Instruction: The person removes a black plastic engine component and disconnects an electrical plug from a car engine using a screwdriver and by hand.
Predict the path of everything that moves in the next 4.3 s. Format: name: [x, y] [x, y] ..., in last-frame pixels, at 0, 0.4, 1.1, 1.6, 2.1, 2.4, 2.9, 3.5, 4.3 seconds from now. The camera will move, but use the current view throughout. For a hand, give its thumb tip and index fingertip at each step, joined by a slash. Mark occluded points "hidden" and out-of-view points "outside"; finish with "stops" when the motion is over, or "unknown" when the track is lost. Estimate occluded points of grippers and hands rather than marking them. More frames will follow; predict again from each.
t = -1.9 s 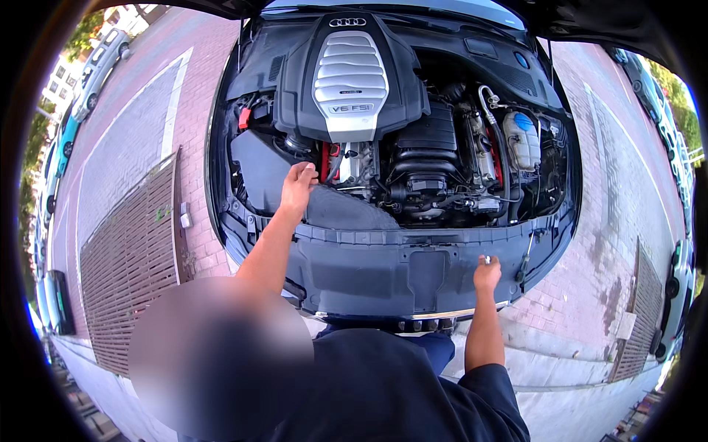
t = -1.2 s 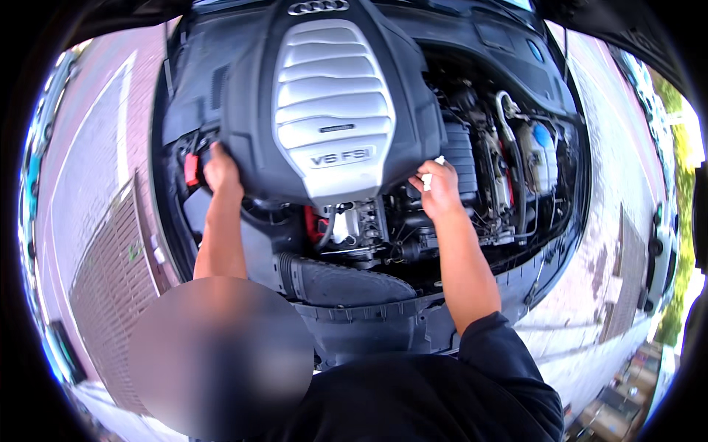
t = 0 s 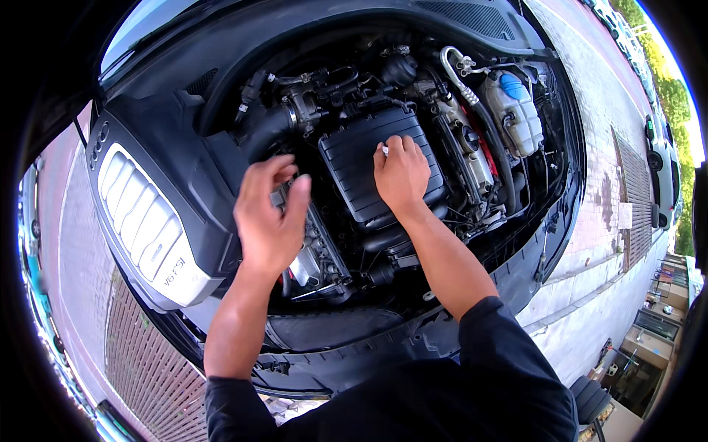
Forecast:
crumpled white tissue: [385, 149] [377, 151] [377, 148] [377, 148] [374, 147] [373, 147] [372, 145] stops
left hand: [293, 179]/[280, 160] [352, 108]/[350, 100] [358, 105]/[350, 98] [356, 102]/[348, 101] [354, 105]/[347, 102] [353, 104]/[346, 101] [351, 103]/[344, 99] [347, 104]/[341, 100] [347, 101]/[339, 94]

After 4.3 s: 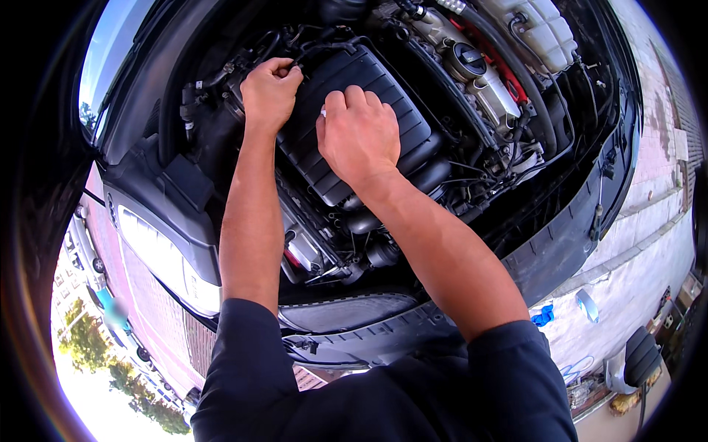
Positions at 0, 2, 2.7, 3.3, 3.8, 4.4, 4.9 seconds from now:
crumpled white tissue: [323, 113] hidden [328, 111] [356, 15] [340, 17] [341, 19] [334, 25]
left hand: [297, 68]/[290, 62] [297, 59]/[290, 61] [301, 64]/[292, 64] [311, 64]/[307, 62] [303, 66]/[299, 67] [300, 64]/[301, 61] [291, 61]/[298, 60]

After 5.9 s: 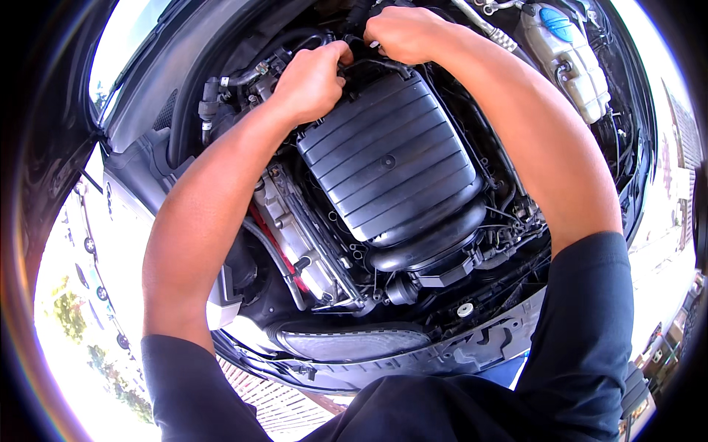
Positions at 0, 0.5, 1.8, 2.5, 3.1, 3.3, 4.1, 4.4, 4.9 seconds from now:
screwdriver: [606, 266] [606, 266] [606, 266] [606, 266] [606, 266] [606, 266] [606, 266] [607, 261] [586, 270]
crumpled white tissue: [374, 44] [374, 45] [391, 49] [385, 49] [362, 43] [373, 43] hidden hidden hidden
left hand: [340, 79]/[344, 62] [343, 78]/[345, 49] [352, 79]/[354, 49] [345, 74]/[342, 65] [334, 70]/[340, 64] [337, 66]/[339, 57] [329, 87]/[315, 82] [327, 84]/[314, 93] [341, 99]/[325, 100]
right hand: [392, 44]/[379, 45] [384, 48]/[385, 50] [397, 51]/[387, 45] [398, 53]/[382, 46] [367, 51]/[364, 47] [362, 55]/[361, 54] [599, 275]/[611, 260] [600, 261]/[605, 251] [565, 261]/[572, 265]

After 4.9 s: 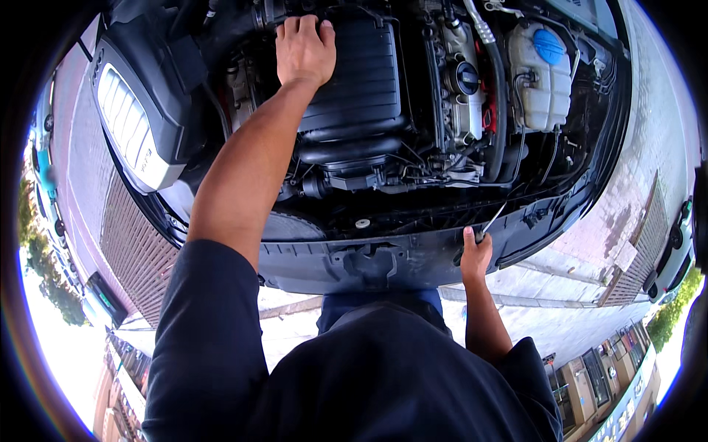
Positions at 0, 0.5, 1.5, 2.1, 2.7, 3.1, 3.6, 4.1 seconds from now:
screwdriver: [479, 236] [490, 231] outside outside outside [379, 6] [392, 8] outside
crumpled white tissue: hidden hidden outside outside outside outside [419, 20] outside
left hand: [327, 19]/[314, 16] [324, 22]/[317, 24] [331, 26]/[327, 8] [331, 26]/[327, 8] [333, 26]/[328, 9] [331, 25]/[327, 8] [331, 27]/[318, 10] [328, 30]/[305, 11]
right hand: [467, 224]/[473, 232] [475, 222]/[479, 230] outside outside [378, 2]/[384, 11] [392, 8]/[393, 14] [402, 28]/[401, 17] outside

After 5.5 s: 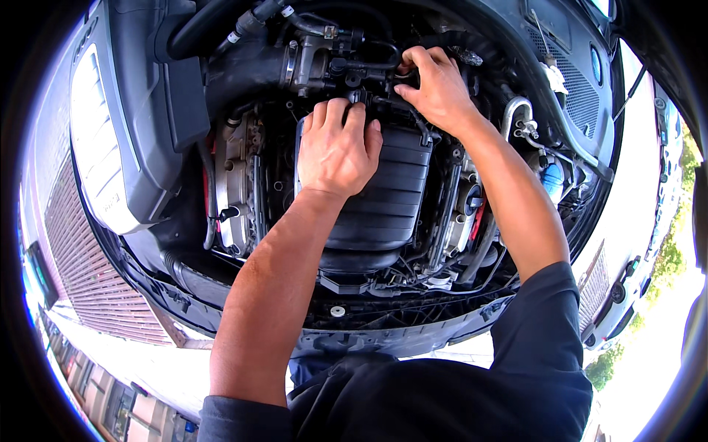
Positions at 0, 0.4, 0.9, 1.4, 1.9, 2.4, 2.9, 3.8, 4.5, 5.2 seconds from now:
black electrical plug: [400, 75] [402, 79] [415, 79] [414, 80] [429, 56] hidden hidden hidden hidden hidden
right hand: [401, 86]/[404, 59] [407, 81]/[397, 42] [415, 83]/[420, 65] [422, 85]/[410, 66] [421, 55]/[425, 46] [424, 96]/[416, 89] [412, 96]/[393, 85] [407, 91]/[388, 82] [409, 101]/[382, 82] [414, 94]/[386, 82]

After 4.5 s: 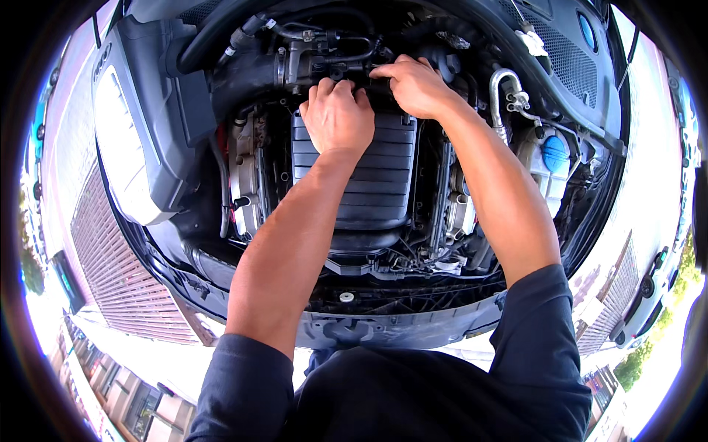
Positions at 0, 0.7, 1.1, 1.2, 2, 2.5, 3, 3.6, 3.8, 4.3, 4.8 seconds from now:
right hand: [399, 88]/[372, 74] [400, 81]/[374, 74] [399, 78]/[377, 72] [399, 77]/[378, 72] [402, 82]/[377, 74] [403, 84]/[376, 74] [404, 84]/[377, 73] [403, 87]/[373, 73] [403, 87]/[374, 73] [405, 87]/[373, 73] [410, 77]/[387, 66]

